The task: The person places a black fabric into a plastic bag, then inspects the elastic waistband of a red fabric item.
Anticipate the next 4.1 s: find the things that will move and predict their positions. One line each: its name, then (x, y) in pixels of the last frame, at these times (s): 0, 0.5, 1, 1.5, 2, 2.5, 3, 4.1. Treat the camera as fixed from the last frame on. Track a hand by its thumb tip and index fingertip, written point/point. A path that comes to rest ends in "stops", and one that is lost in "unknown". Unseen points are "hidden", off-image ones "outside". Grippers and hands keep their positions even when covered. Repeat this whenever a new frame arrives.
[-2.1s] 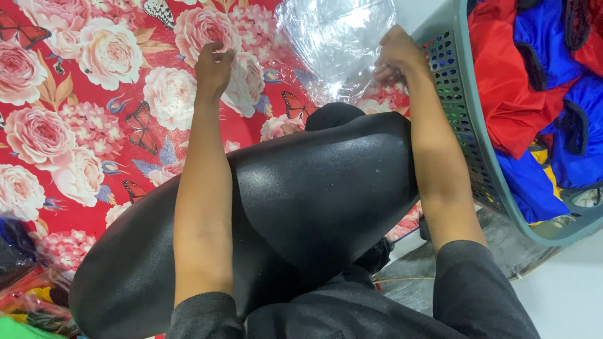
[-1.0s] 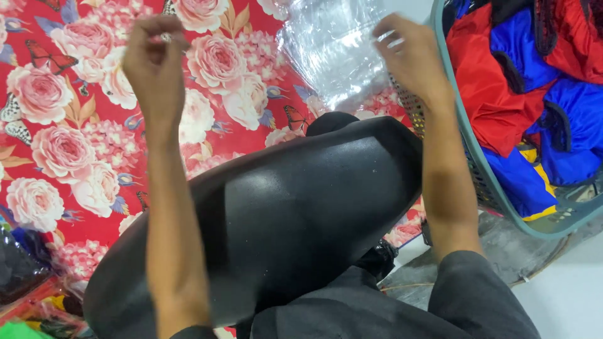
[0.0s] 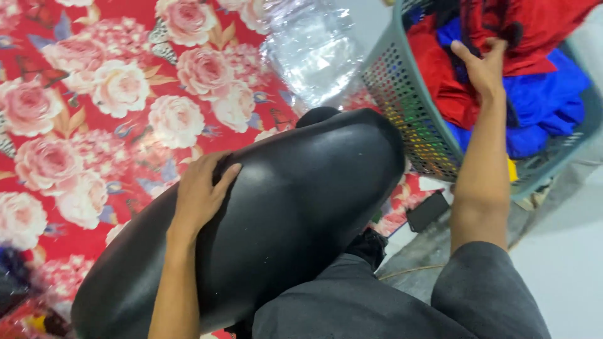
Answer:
red fabric cover with black elastic trim: (528, 30) (509, 32) (488, 71) (292, 159) (221, 244) (175, 323) (211, 309) (225, 240)
left hand: (237, 167)/(231, 155) (239, 170)/(232, 156) (238, 176)/(232, 162) (226, 190)/(227, 189) (217, 307)/(204, 320) outside outside outside
right hand: (453, 45)/(482, 39) (498, 40)/(510, 51) (482, 66)/(497, 85) (241, 250)/(238, 228) (260, 185)/(239, 177) (305, 309)/(289, 287) (308, 230)/(302, 224) (273, 254)/(266, 253)

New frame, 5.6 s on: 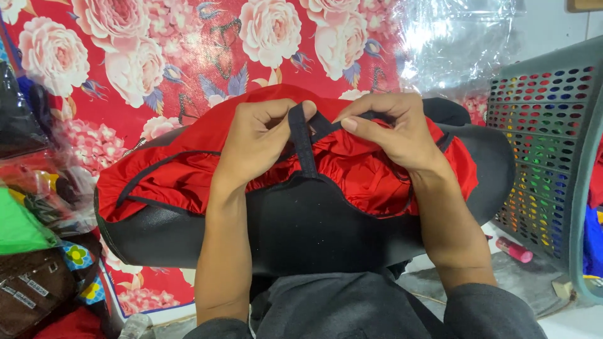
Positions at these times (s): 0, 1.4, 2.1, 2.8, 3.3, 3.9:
red fabric cover with black elastic trim: (292, 160) (346, 148) (336, 144) (336, 145) (332, 135) (324, 113)
left hand: (308, 104)/(311, 133) (319, 129)/(327, 125) (290, 116)/(292, 113) (269, 113)/(271, 130) (275, 101)/(285, 97) (203, 105)/(211, 133)
right hand: (339, 120)/(336, 118) (351, 126)/(353, 136) (369, 118)/(369, 113) (383, 115)/(377, 129) (376, 108)/(379, 101) (378, 183)/(359, 184)

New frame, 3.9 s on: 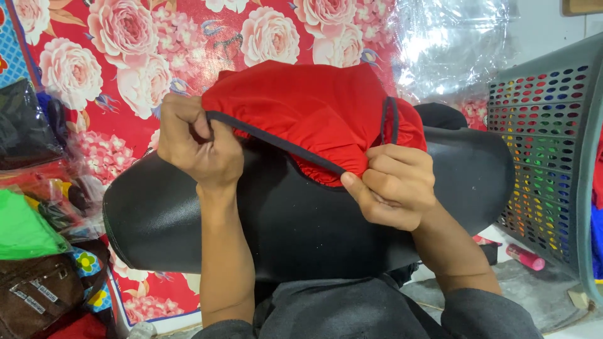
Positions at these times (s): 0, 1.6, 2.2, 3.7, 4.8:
red fabric cover with black elastic trim: (311, 115) (331, 122) (331, 125) (310, 117) (314, 129)
left hand: (199, 111)/(207, 136) (303, 120)/(301, 119) (300, 120)/(302, 121) (196, 92)/(197, 105) (253, 110)/(256, 123)
right hand: (361, 178)/(346, 181) (458, 285)/(441, 293) (354, 218)/(361, 236) (397, 151)/(399, 170) (382, 116)/(375, 129)

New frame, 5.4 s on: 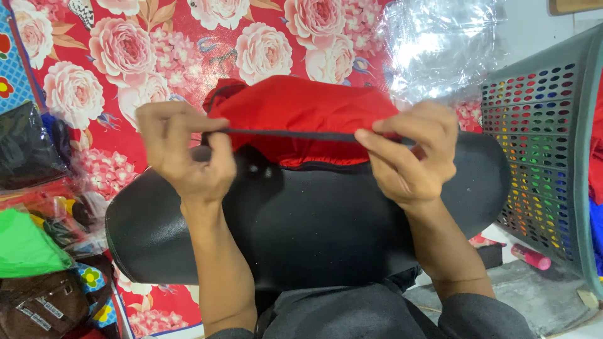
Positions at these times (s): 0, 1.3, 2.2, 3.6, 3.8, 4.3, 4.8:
red fabric cover with black elastic trim: (301, 118) (300, 112) (299, 126) (298, 94) (308, 109) (307, 117) (285, 131)
left hand: (212, 122)/(227, 120) (216, 135)/(207, 156) (249, 133)/(254, 149) (214, 117)/(235, 110) (302, 145)/(281, 130) (288, 162)/(286, 162) (179, 149)/(156, 182)
right hand: (371, 119)/(358, 134) (373, 122)/(376, 131) (373, 122)/(366, 143) (374, 117)/(371, 130) (362, 135)/(365, 144) (355, 134)/(362, 143) (357, 154)/(361, 156)

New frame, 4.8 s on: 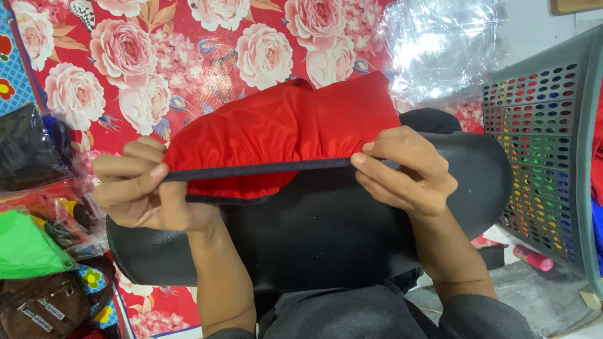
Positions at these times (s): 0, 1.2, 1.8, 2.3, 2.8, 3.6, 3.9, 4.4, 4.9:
red fabric cover with black elastic trim: (283, 132) (303, 134) (299, 131) (285, 111) (313, 115) (303, 122) (299, 119) (287, 117) (282, 120)
left hand: (177, 151)/(154, 184) (229, 135)/(233, 155) (219, 123)/(221, 144) (184, 121)/(187, 119) (320, 150)/(309, 152) (205, 161)/(209, 177) (204, 154)/(206, 171) (193, 159)/(181, 176) (176, 159)/(160, 179)
right hand: (356, 155)/(359, 157) (364, 118)/(370, 141) (370, 113)/(359, 124) (366, 119)/(364, 129) (364, 139)/(365, 159) (346, 151)/(345, 152) (339, 147)/(341, 143) (330, 150)/(329, 154) (344, 142)/(350, 148)

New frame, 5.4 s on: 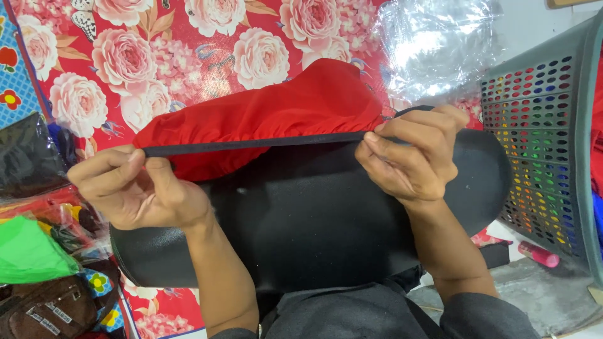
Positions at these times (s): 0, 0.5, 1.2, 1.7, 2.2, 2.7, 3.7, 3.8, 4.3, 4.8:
red fabric cover with black elastic trim: (273, 115) (275, 114) (300, 108) (300, 109) (290, 107) (303, 93) (289, 103) (285, 106) (259, 110) (260, 119)
left hand: (150, 157)/(141, 167) (158, 147)/(155, 162) (211, 135)/(222, 159) (199, 127)/(212, 145) (207, 123)/(213, 114) (296, 164)/(274, 133) (211, 142)/(209, 144) (205, 137)/(204, 138) (156, 127)/(147, 121) (152, 126)/(140, 123)
right hand: (369, 122)/(372, 142) (372, 127)/(374, 139) (369, 116)/(358, 129) (372, 112)/(371, 123) (355, 117)/(345, 113) (336, 143)/(342, 141) (354, 132)/(353, 140) (349, 147)/(351, 152) (326, 156)/(336, 169) (320, 180)/(333, 190)

